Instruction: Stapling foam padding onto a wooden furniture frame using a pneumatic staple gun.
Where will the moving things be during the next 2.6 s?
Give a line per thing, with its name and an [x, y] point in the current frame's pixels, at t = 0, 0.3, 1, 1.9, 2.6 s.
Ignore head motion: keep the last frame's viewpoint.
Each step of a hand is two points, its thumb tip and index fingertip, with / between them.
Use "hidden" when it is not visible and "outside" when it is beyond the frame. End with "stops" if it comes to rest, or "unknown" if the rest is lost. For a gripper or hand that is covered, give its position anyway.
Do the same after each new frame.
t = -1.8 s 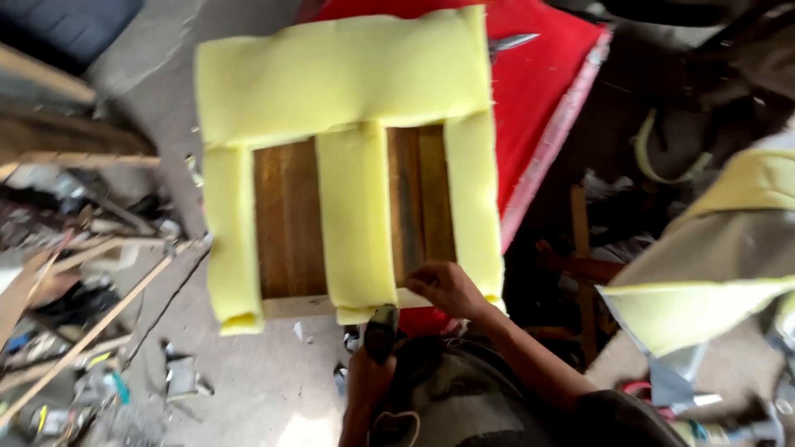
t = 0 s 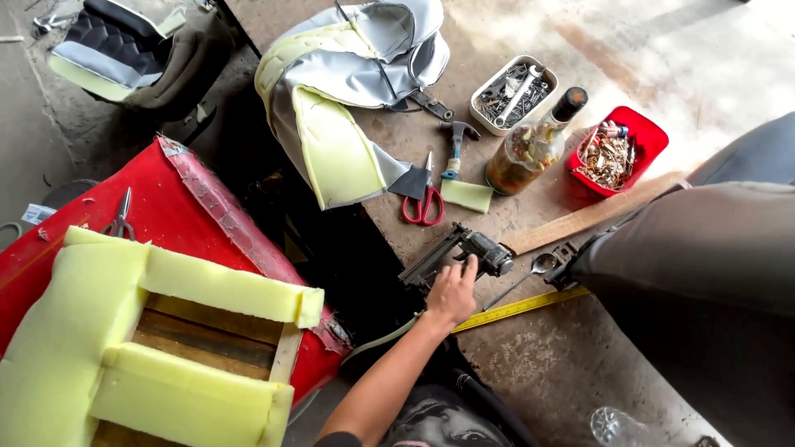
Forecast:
wooden frame with yellow foam padding: [143, 366] [143, 366] [143, 366] [165, 371] [138, 387]
left hand: [468, 288]/[473, 257] [480, 297]/[478, 266] [368, 442]/[359, 431] outside outside

